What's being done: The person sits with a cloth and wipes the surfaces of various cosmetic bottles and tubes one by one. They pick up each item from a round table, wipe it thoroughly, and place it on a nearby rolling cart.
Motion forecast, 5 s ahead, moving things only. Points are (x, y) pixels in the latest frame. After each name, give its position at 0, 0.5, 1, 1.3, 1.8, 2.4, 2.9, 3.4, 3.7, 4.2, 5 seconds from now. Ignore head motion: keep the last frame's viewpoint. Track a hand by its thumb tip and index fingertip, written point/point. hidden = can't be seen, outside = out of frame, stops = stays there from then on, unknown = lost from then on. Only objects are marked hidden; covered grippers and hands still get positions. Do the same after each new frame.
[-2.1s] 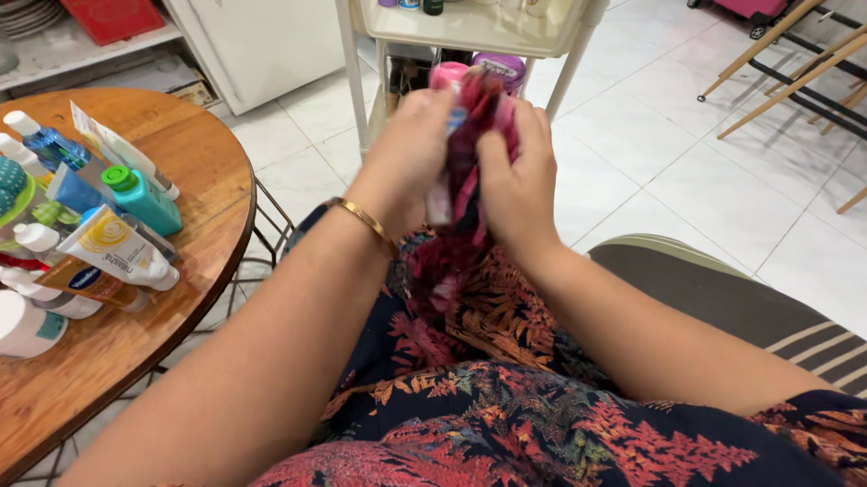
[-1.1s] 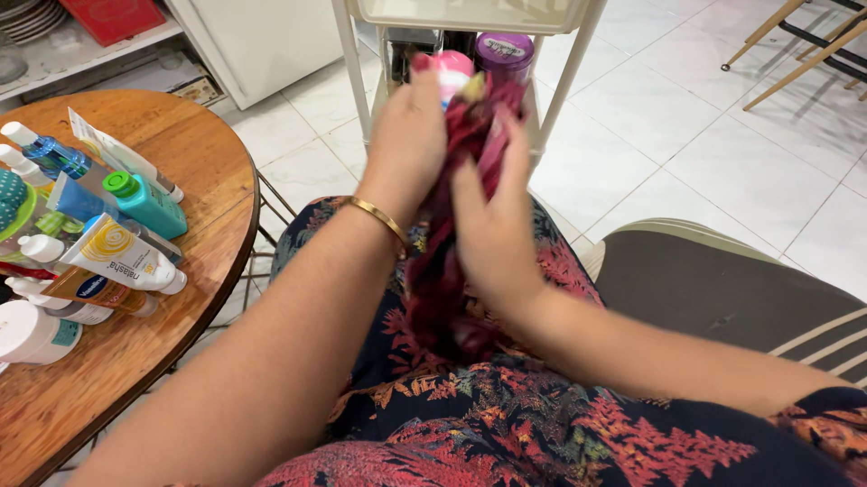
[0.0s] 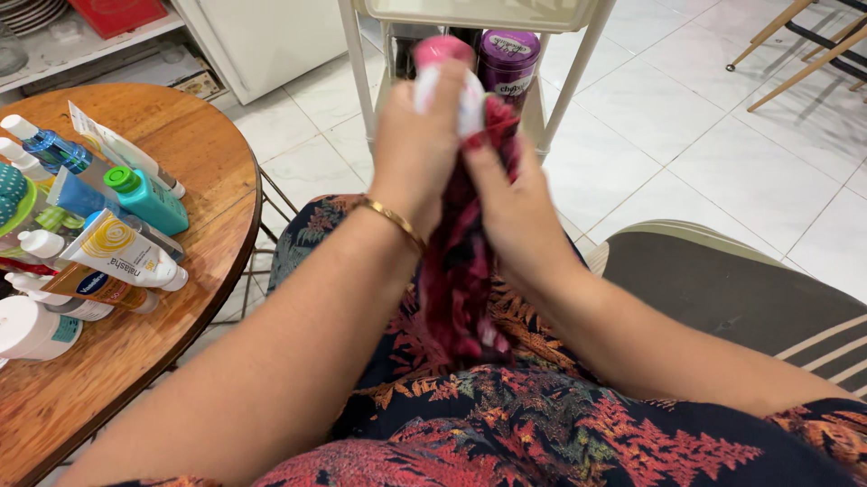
dark red patterned cloth: (461, 243) (475, 259) (484, 256) (473, 263) (493, 229) (475, 241) (466, 251) (487, 211) (484, 222) (472, 234) (469, 223)
white baby powder bottle with pink cap: (458, 106) (459, 124) (467, 127) (461, 137) (455, 188) (452, 143) (446, 125) (464, 132) (461, 137) (447, 136) (453, 140)
left hand: (461, 60)/(459, 92) (471, 53)/(466, 69) (480, 40)/(469, 57) (467, 46)/(472, 68) (439, 49)/(470, 88) (426, 56)/(454, 90) (413, 45)/(447, 74) (480, 63)/(507, 100) (456, 57)/(496, 93) (436, 61)/(475, 105) (437, 67)/(478, 94)
right hand: (474, 138)/(465, 108) (464, 141)/(432, 150) (483, 134)/(444, 137) (505, 121)/(468, 126) (480, 111)/(486, 104) (496, 152)/(466, 144) (466, 151)/(434, 153) (502, 93)/(501, 87) (499, 132)/(512, 116) (488, 172)/(480, 149) (482, 139)/(482, 122)

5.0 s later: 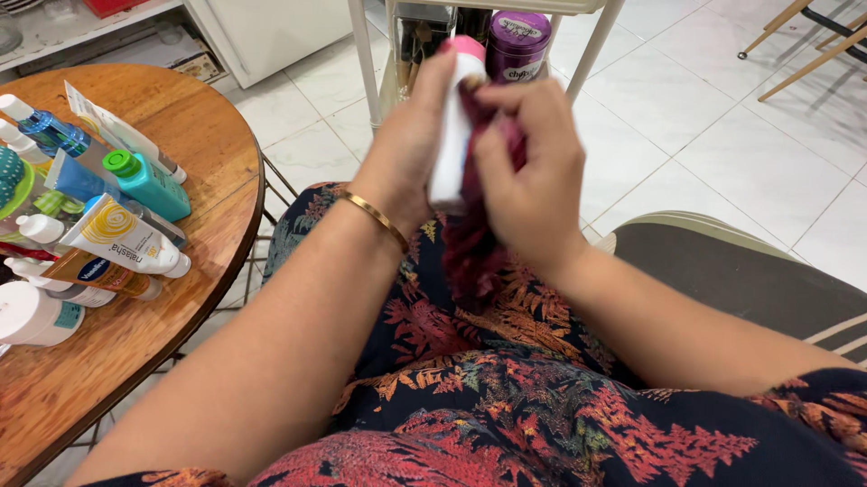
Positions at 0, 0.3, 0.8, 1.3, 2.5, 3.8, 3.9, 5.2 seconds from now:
dark red patterned cloth: (471, 216) (475, 213) (474, 248) (455, 198) (490, 228) (525, 184) (490, 185) (472, 194)
white baby powder bottle with pink cap: (454, 129) (457, 133) (454, 100) (434, 90) (460, 155) (460, 131) (458, 131) (444, 51)
left hand: (437, 50)/(480, 79) (452, 56)/(485, 82) (449, 48)/(471, 53) (405, 38)/(455, 72) (437, 76)/(484, 104) (510, 115)/(480, 125) (495, 72)/(483, 107) (452, 30)/(449, 9)
right hand: (486, 127)/(485, 110) (477, 105)/(487, 91) (496, 115)/(469, 116) (462, 142)/(461, 139) (476, 81)/(483, 76) (529, 74)/(518, 74) (508, 88)/(512, 85) (428, 117)/(422, 90)

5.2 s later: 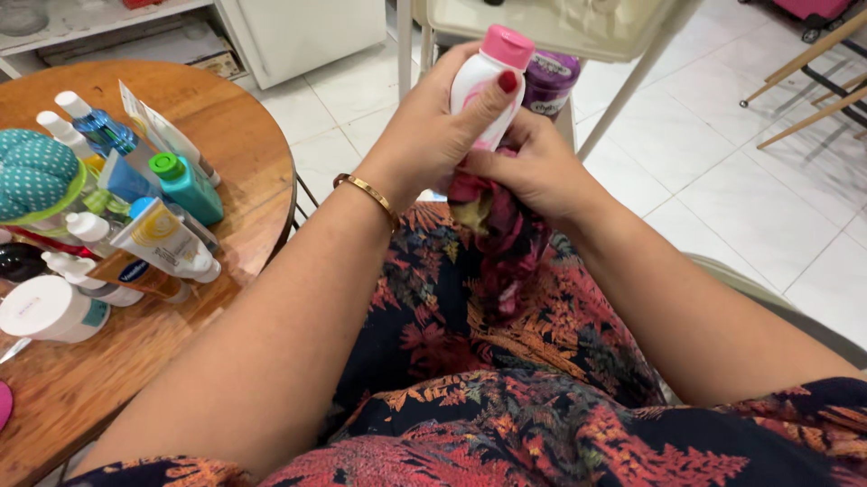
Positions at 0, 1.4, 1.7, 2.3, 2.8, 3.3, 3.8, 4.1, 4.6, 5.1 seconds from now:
dark red patterned cloth: (501, 230) (463, 166) (433, 170) (478, 259) (484, 312) (507, 276) (507, 257) (497, 265) (500, 259) (507, 261)
white baby powder bottle with pink cap: (488, 92) outside outside outside outside hidden hidden hidden hidden hidden
small white tube: (183, 149) hidden hidden (480, 172) (514, 163) (529, 156) (512, 161) (503, 162) (503, 164) (501, 188)
left hand: (507, 82)/(497, 55) (256, 130)/(183, 119) (336, 117)/(310, 105) (492, 181)/(493, 164) (504, 157)/(517, 169) (502, 168)/(511, 182) (486, 174)/(505, 189) (480, 173)/(498, 191) (477, 182)/(492, 202) (483, 182)/(496, 206)
right hand: (467, 153)/(461, 126) (448, 51)/outside (440, 44)/(448, 43) (494, 161)/(490, 176) (521, 230)/(528, 216) (530, 172)/(521, 174) (524, 210)/(534, 189) (505, 209)/(513, 190) (513, 198)/(520, 183) (536, 169)/(541, 156)

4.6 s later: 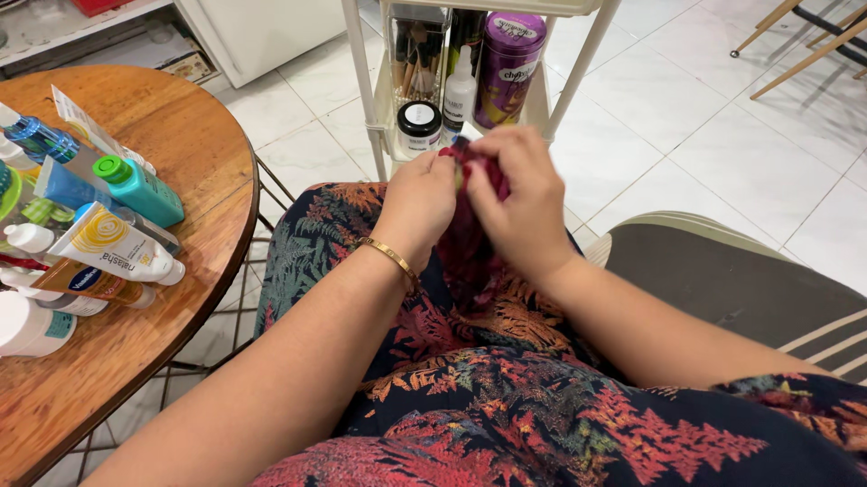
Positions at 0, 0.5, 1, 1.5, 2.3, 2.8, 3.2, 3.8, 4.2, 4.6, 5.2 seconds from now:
dark red patterned cloth: (469, 230) (479, 233) (472, 237) (464, 234) (460, 242) (465, 232) (469, 260) (472, 245) (463, 267) (474, 262) (477, 270)
small white tube: (467, 134) (468, 158) (457, 180) (458, 160) (456, 145) (452, 153) (455, 146) (437, 156) (424, 162) (437, 144) (439, 152)
left hand: (445, 155)/(463, 175) (451, 155)/(468, 179) (444, 147)/(470, 162) (447, 131)/(475, 159) (440, 115)/(475, 144) (441, 102)/(482, 122) (441, 108)/(483, 132) (419, 120)/(456, 131) (394, 119)/(431, 127) (404, 110)/(442, 125) (417, 124)/(444, 144)
right hand: (476, 166)/(481, 149) (499, 134)/(503, 120) (487, 157)/(490, 139) (477, 188)/(474, 171) (472, 183)/(469, 164) (480, 168)/(478, 123) (473, 188)/(456, 164) (481, 183)/(477, 159) (465, 224)/(464, 196) (472, 179)/(488, 172) (462, 175)/(469, 185)

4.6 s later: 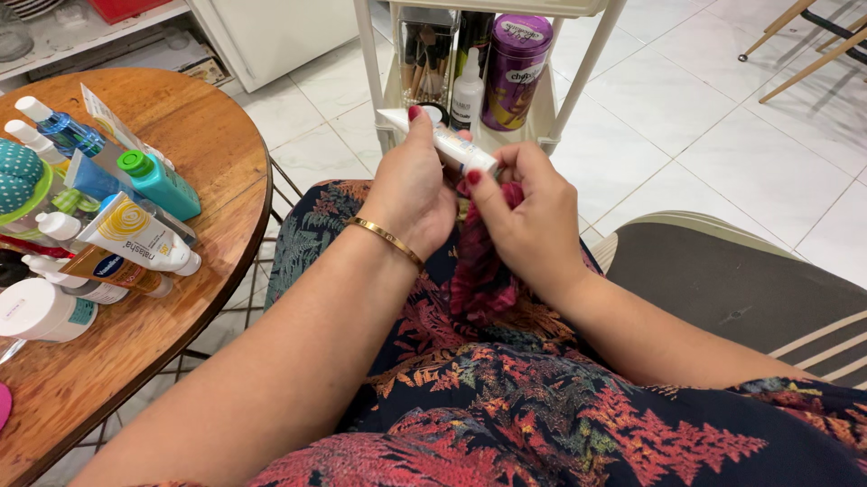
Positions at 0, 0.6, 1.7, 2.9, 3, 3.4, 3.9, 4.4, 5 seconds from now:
dark red patterned cloth: (480, 257) (482, 266) (484, 237) (486, 223) (480, 228) (471, 229) (455, 236) (468, 235) (497, 219)
small white tube: (444, 142) (447, 150) (477, 176) (480, 167) (476, 160) (472, 158) (466, 155) (467, 176) (491, 153)
left hand: (413, 109)/(450, 124) (425, 123)/(452, 143) (458, 125)/(487, 156) (468, 127)/(498, 153) (466, 121)/(496, 144) (461, 117)/(492, 148) (461, 124)/(487, 152) (463, 122)/(490, 145) (497, 159)/(490, 142)
right hand: (478, 175)/(494, 168) (469, 172)/(476, 182) (497, 125)/(502, 115) (508, 110)/(524, 105) (505, 132)/(515, 122) (498, 139)/(507, 122) (483, 169)/(490, 152) (500, 128)/(503, 117) (514, 103)/(515, 101)

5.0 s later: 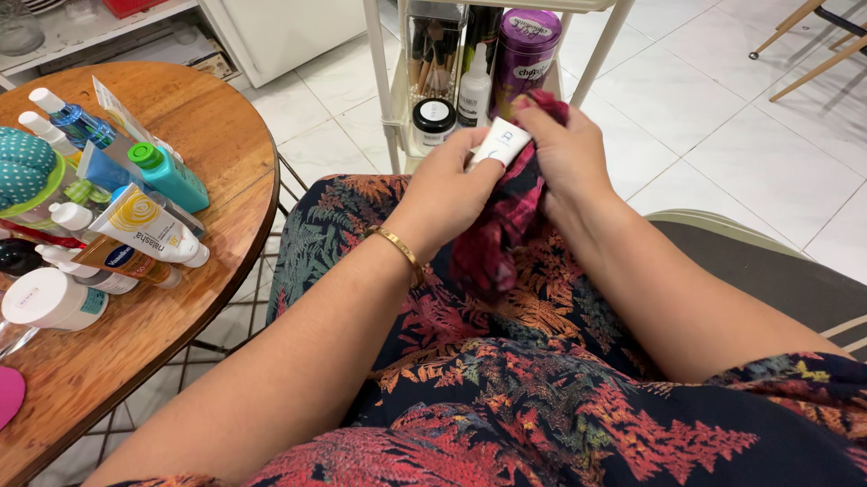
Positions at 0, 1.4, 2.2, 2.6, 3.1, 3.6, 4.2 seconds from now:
dark red patterned cloth: (501, 216) (561, 45) (545, 16) (324, 209) (313, 197) (474, 188) (459, 231)
small white tube: (497, 149) hidden outside outside outside outside hidden
white and yellow Natasha tube: (148, 226) (148, 226) (148, 226) (148, 226) (185, 174) (391, 127) (469, 100)
left hand: (502, 156)/(495, 138) (391, 71)/(383, 92) (351, 122)/(336, 122) (324, 205)/(318, 197) (301, 214)/(272, 201) (398, 136)/(399, 137) (428, 81)/(468, 117)
right hand: (520, 99)/(521, 98) outside outside (215, 161)/(162, 131) (216, 146)/(205, 131) (425, 78)/(419, 87) (475, 135)/(477, 128)

